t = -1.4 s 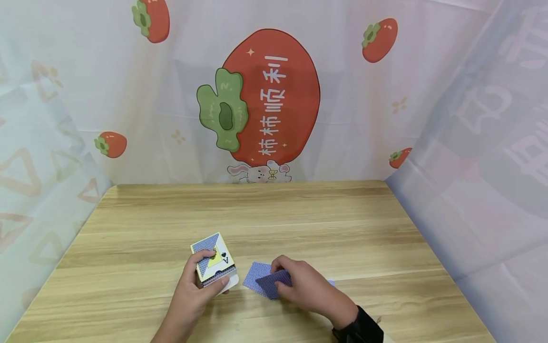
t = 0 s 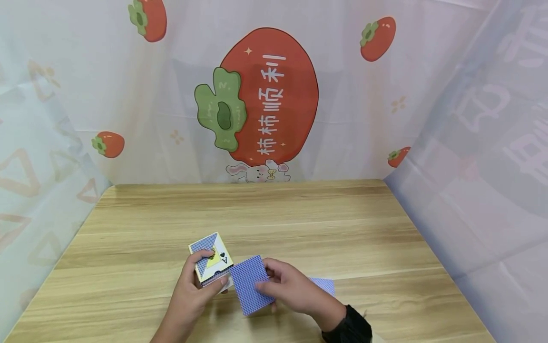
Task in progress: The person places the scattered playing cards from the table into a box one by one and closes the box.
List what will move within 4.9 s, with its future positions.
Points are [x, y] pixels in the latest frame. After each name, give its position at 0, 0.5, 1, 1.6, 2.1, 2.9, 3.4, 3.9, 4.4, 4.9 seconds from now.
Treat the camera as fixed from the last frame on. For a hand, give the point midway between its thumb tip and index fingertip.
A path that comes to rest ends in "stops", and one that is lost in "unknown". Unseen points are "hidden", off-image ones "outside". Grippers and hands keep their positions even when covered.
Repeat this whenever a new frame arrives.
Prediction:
playing card box: [212, 260] [212, 259] [213, 259] [211, 257] [210, 256] [214, 257] [226, 263] [224, 263] [217, 261] [215, 260]
blue-backed playing card: [253, 285] [234, 300] [232, 296] [233, 291] [234, 288] [237, 283] [237, 282] hidden hidden hidden
left hand: [215, 268] [214, 268] [213, 271] [211, 269] [212, 265] [219, 271] [230, 278] [226, 274] [220, 271] [218, 270]
right hand: [248, 284] [232, 283] [232, 281] [236, 279] [239, 273] [241, 267] [242, 253] [236, 257] [263, 286] [317, 288]

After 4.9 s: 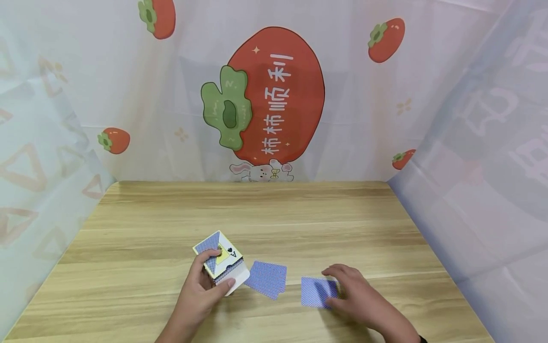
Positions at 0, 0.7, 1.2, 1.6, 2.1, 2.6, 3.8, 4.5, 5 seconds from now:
blue-backed playing card: [263, 280] [263, 280] [263, 280] [263, 280] [260, 281] [250, 294] [252, 321] [250, 337] [257, 331]
blue-backed playing card: [275, 276] [275, 276] [275, 276] [275, 276] [275, 276] [282, 272] [274, 294] stops
right hand: [320, 289] [319, 294] [293, 289] [271, 282] [238, 286] [240, 296] [237, 328] outside [246, 333]

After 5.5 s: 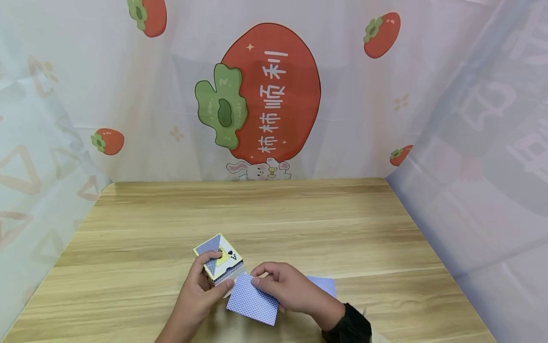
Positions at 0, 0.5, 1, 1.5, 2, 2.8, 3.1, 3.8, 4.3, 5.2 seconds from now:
blue-backed playing card: [253, 299] [250, 296] [247, 291] [239, 288] [232, 276] [232, 277] [235, 282] hidden hidden hidden
left hand: [222, 269] [224, 270] [225, 274] [224, 274] [223, 273] [224, 275] [231, 278] [228, 277] stops
right hand: [246, 285] [243, 282] [243, 275] [241, 273] [241, 272] [238, 275] [239, 272] [252, 268] [282, 274] [273, 280]

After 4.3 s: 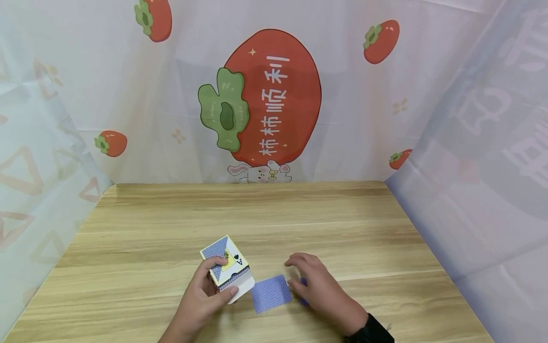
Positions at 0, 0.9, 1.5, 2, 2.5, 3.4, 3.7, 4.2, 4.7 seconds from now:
blue-backed playing card: [271, 293] [271, 293] [271, 293] [280, 285] [261, 302] [280, 304] [277, 309] [265, 330] [256, 340]
right hand: [282, 275] [273, 281] [231, 283] [222, 298] [244, 308] [271, 303] [266, 309] [252, 333] outside

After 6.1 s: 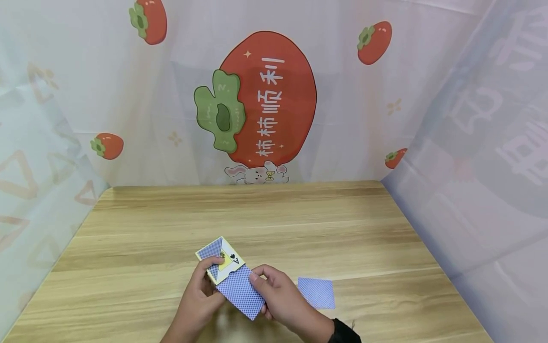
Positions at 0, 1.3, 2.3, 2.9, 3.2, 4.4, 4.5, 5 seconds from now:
blue-backed playing card: [316, 293] [316, 293] [316, 293] [316, 293] [317, 294] [309, 312] stops
right hand: [243, 281] [240, 275] [293, 268] [316, 279] [312, 290] [302, 312] stops

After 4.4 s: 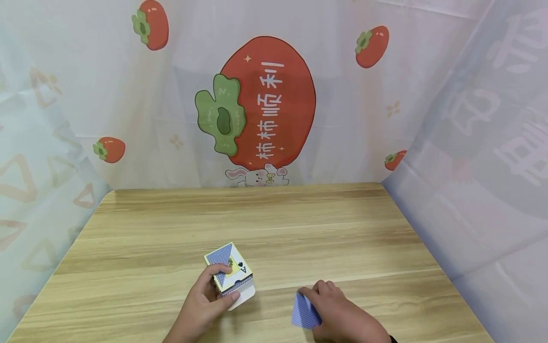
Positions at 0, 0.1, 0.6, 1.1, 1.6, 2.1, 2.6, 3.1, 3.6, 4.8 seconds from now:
blue-backed playing card: [308, 312] [308, 312] [307, 314] [293, 327] [282, 328] [268, 329] [265, 306] [259, 306] [258, 304] [251, 300]
right hand: [303, 313] [303, 314] [302, 314] [282, 331] outside [256, 317] [254, 289] [250, 288] [251, 286] [250, 281]

